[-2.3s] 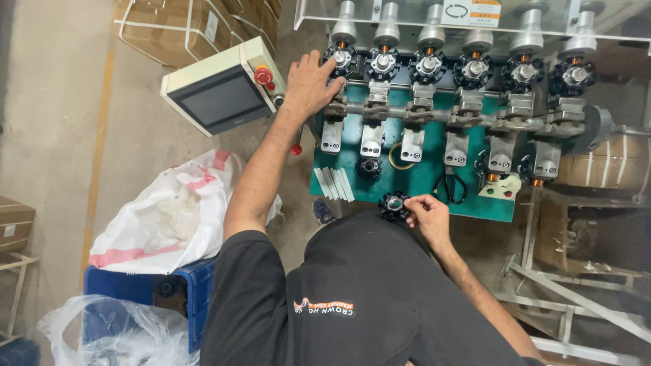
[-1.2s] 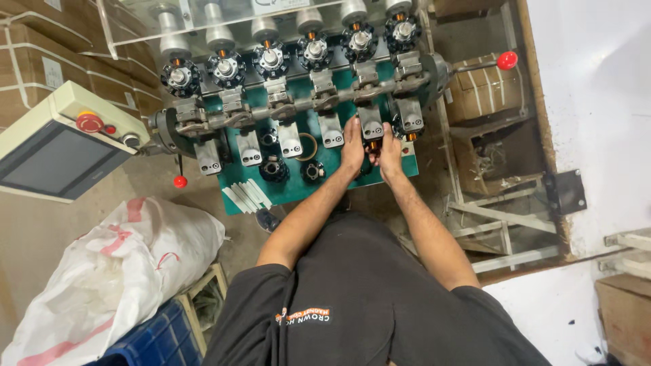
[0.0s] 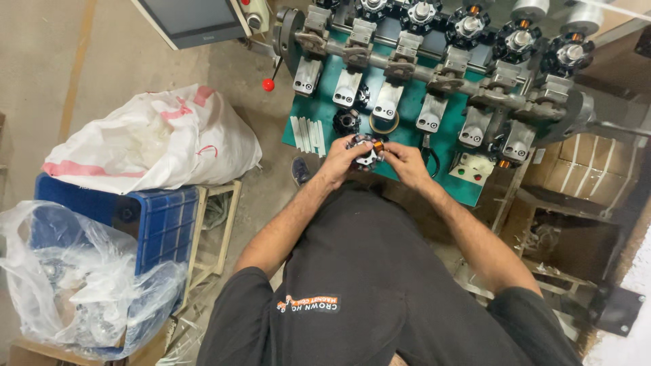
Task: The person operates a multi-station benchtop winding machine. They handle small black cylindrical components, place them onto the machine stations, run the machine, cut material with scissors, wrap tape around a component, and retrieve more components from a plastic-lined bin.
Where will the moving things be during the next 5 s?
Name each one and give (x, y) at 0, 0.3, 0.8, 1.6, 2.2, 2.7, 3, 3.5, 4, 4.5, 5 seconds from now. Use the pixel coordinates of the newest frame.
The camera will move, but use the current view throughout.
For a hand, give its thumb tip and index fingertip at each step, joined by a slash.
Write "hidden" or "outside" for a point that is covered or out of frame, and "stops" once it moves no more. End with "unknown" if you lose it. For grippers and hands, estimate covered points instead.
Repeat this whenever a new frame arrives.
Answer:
black stator with copper coil: (366, 151) (346, 135) (348, 124) (291, 157) (328, 149) (340, 161) (360, 187) (386, 149) stops
black stator with copper coil: (503, 155) (503, 155) (503, 155) (503, 155) (503, 155) (503, 155) (503, 155) (503, 155) (505, 157) (418, 166) (351, 150)
white tape strip: (320, 137) hidden hidden (322, 137) (334, 140) (343, 160) (368, 183) hidden hidden hidden hidden
left hand: (369, 144)/(370, 143) (347, 129)/(344, 120) (353, 120)/(351, 111) (295, 153)/(294, 147) (320, 139)/(335, 132) (334, 168)/(362, 131) (366, 181)/(376, 175) (390, 142)/(386, 127) (503, 128)/(501, 129) (419, 177)/(421, 158) (347, 134)/(357, 142)
right hand: (381, 151)/(378, 147) (370, 140)/(367, 134) (343, 147)/(343, 141) (328, 144)/(330, 147) (347, 141)/(352, 143) (346, 175)/(356, 160) (369, 186)/(375, 183) (410, 162)/(406, 159) (544, 157)/(523, 148) (422, 148)/(417, 162) (366, 134)/(365, 130)

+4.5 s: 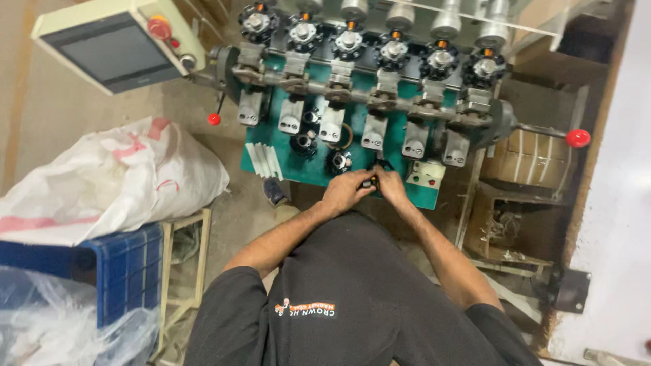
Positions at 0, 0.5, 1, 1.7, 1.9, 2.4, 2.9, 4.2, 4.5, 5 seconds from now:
black stator with copper coil: (372, 180) (302, 175) (269, 161) (259, 152) (241, 163) (228, 174) (261, 166) (263, 161) (272, 158) (295, 194)
white tape strip: (275, 162) (275, 162) hidden hidden hidden (261, 169) (323, 138) (293, 158) (290, 150) hidden
left hand: (376, 190)/(375, 171) (298, 158)/(311, 164) (265, 145)/(282, 151) (272, 153)/(272, 145) (254, 163)/(255, 162) (249, 187)/(238, 165) (277, 177)/(269, 152) (289, 165)/(292, 149) (281, 162)/(292, 143) (306, 193)/(322, 177)
right hand: (376, 161)/(374, 175) (316, 157)/(316, 153) (304, 162)/(299, 157) (293, 185)/(294, 184) (286, 182)/(285, 187) (272, 171)/(278, 177) (313, 140)/(314, 147) (309, 164)/(314, 170) (311, 146)/(314, 153) (311, 197)/(317, 189)

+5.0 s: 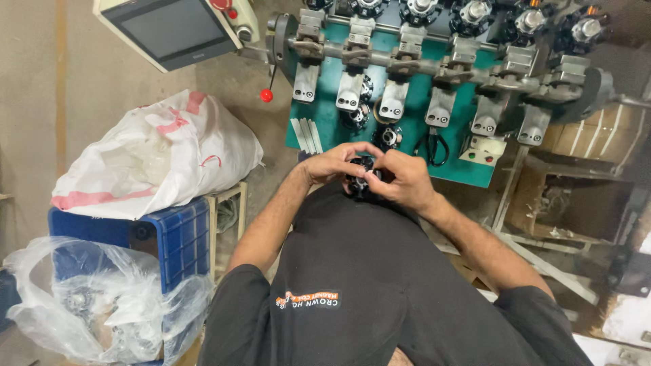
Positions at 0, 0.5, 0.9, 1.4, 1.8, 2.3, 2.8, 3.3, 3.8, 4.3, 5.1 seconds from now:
black stator with copper coil: (361, 175) (396, 138) (391, 139) (389, 141) (413, 178) (510, 364) outside outside hidden hidden hidden
black round stator: (355, 116) (355, 116) (355, 116) (364, 137) (380, 160) (500, 326) outside outside hidden hidden hidden
black unwound stator core: (364, 87) (364, 87) (364, 87) (364, 87) (364, 87) (364, 87) (364, 87) (367, 88) (371, 88) (377, 140) (468, 156)
left hand: (365, 172)/(379, 154) (391, 136)/(386, 124) (356, 140)/(340, 110) (356, 151)/(374, 121) (371, 168)/(393, 151) (478, 316)/(511, 333) (493, 365)/outside (452, 214)/(457, 208) (366, 102)/(376, 69) (396, 150)/(390, 145) (475, 127)/(480, 142)
right hand: (370, 176)/(377, 168) (398, 132)/(400, 129) (382, 143)/(395, 133) (380, 149)/(392, 133) (399, 180)/(413, 160) (480, 346)/(482, 332) outside (465, 275)/(461, 273) (424, 166)/(421, 164) (403, 174)/(407, 150) (480, 169)/(475, 166)

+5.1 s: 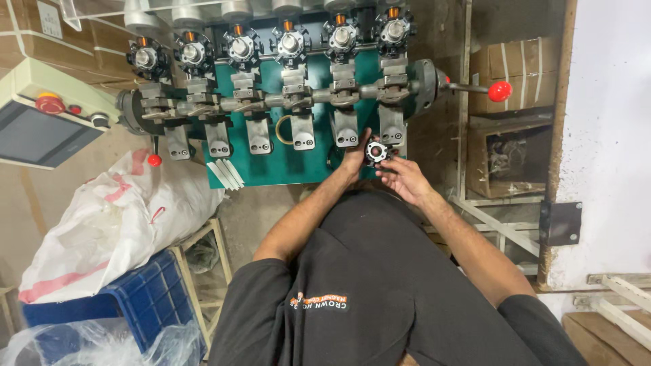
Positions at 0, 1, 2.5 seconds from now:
black unwound stator core: (377, 151) (390, 136) hidden
left hand: (370, 125)/(381, 136) (375, 112)/(406, 118) (240, 280)/(244, 280)
right hand: (387, 163)/(384, 161) (392, 148)/(388, 146) (237, 192)/(238, 193)

